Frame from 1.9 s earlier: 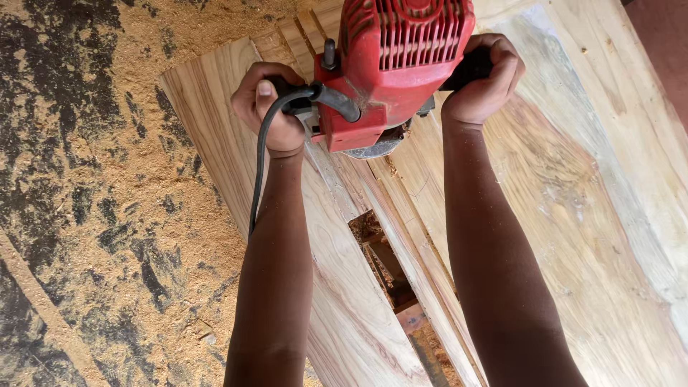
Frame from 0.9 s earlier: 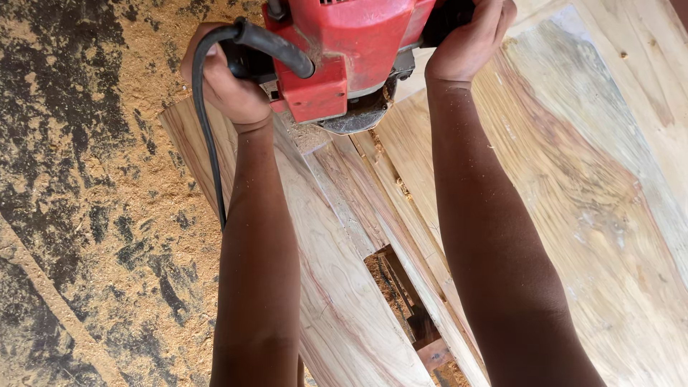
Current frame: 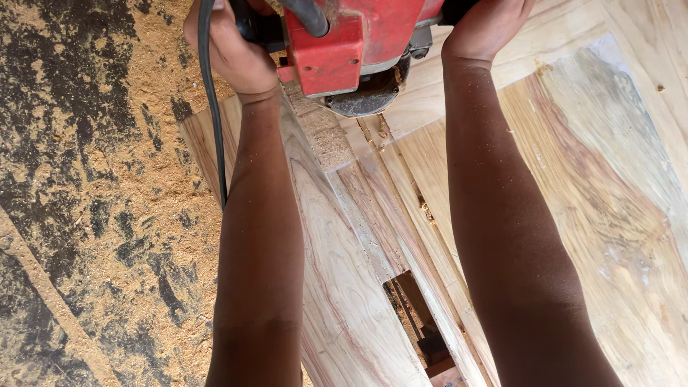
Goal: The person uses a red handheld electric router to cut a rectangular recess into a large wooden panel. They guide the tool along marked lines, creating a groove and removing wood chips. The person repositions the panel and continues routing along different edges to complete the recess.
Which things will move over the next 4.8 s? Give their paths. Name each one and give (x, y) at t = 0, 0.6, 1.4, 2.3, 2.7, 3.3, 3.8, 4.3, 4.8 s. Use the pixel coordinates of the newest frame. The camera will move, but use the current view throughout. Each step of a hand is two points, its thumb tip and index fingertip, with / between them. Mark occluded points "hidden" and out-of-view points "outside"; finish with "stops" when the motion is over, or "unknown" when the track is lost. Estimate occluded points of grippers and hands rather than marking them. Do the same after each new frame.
red electric router: (349, 38) (347, 25) (346, 6) outside outside outside outside outside outside
left hand: (217, 13)/(232, 12) outside outside outside (267, 17)/outside (278, 103)/(202, 55) (241, 20)/outside (248, 22)/outside (247, 13)/outside

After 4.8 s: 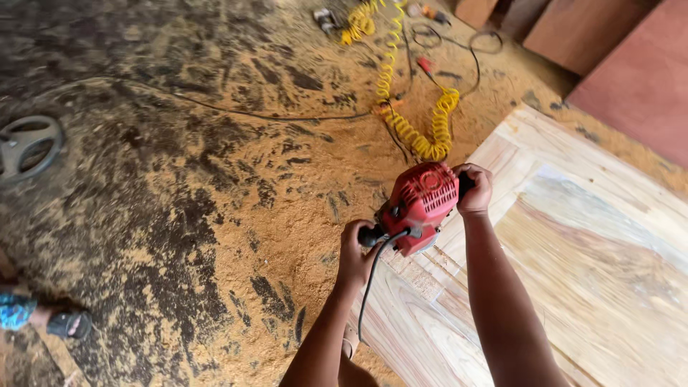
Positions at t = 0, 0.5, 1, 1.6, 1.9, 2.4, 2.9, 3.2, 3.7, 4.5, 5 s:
red electric router: (419, 207) (415, 217) (415, 213) (416, 229) (413, 227) (413, 204) (412, 207) (408, 211) (414, 205) (415, 201) (405, 205)
left hand: (384, 241)/(370, 224) (364, 233)/(365, 231) (377, 244)/(377, 244) (377, 249)/(377, 249) (377, 248)/(375, 253) (378, 236)/(376, 241) (379, 235)/(379, 237) (363, 187)/(363, 197) (469, 188)/(466, 189) (464, 186)/(457, 183) (468, 183)/(465, 182)
right hand: (472, 172)/(459, 172) (471, 173)/(454, 175) (468, 162)/(455, 162) (357, 300)/(354, 299) (346, 230)/(374, 245) (355, 221)/(391, 236) (359, 220)/(382, 234) (360, 227)/(376, 240) (370, 230)/(374, 245) (379, 236)/(377, 232) (356, 253)/(363, 256)

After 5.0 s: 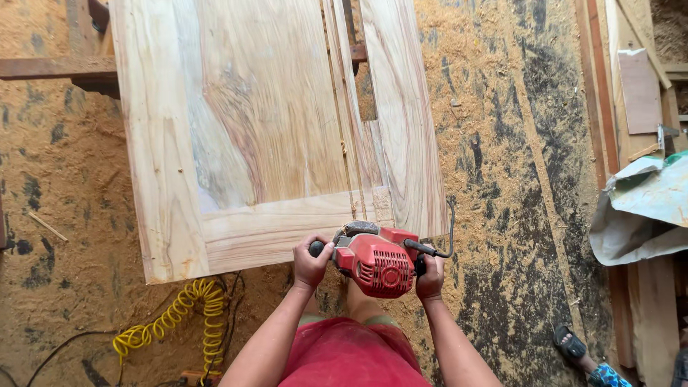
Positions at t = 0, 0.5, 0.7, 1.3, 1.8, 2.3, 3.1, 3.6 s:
red electric router: (376, 261) (377, 279) (366, 289) (359, 316) (372, 291) (374, 291) (366, 278) (364, 271)
left hand: (331, 242)/(328, 245) (328, 262)/(326, 261) (314, 273)/(313, 272) (302, 299)/(301, 299) (316, 276)/(315, 275) (323, 277)/(322, 277) (315, 258)/(314, 257) (314, 250)/(313, 251)
right hand: (429, 253)/(420, 247) (432, 274)/(420, 266) (420, 286)/(409, 276) (420, 307)/(412, 294) (409, 284)/(416, 278) (410, 285)/(408, 282) (417, 266)/(404, 267) (415, 262)/(406, 261)

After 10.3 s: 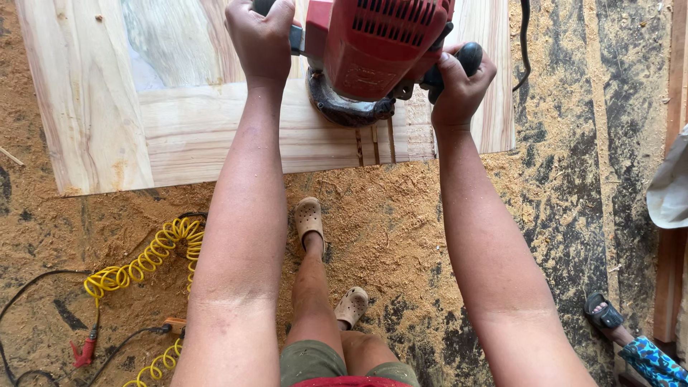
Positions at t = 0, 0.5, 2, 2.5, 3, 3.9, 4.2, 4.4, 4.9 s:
red electric router: (371, 48) (369, 23) outside outside outside outside outside outside outside
left hand: (282, 0)/(286, 16) outside outside outside outside outside outside outside outside
right hand: (443, 56)/(445, 61) (441, 30)/(440, 37) outside outside outside outside outside outside outside

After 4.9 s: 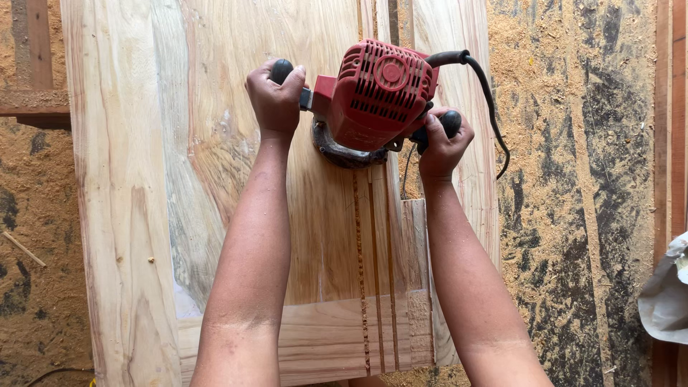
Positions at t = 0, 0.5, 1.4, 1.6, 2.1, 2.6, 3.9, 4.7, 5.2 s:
red electric router: (374, 100) (374, 79) (373, 37) (373, 30) (372, 12) (367, 2) outside outside outside
left hand: (299, 68)/(295, 86) (297, 44)/(295, 64) outside/(293, 20) outside/(292, 15) outside outside outside outside outside
right hand: (429, 116)/(428, 118) (429, 94)/(428, 98) (429, 54)/(428, 63) (428, 47)/(430, 58) (431, 27)/(432, 39) (432, 10)/(434, 22) outside outside outside

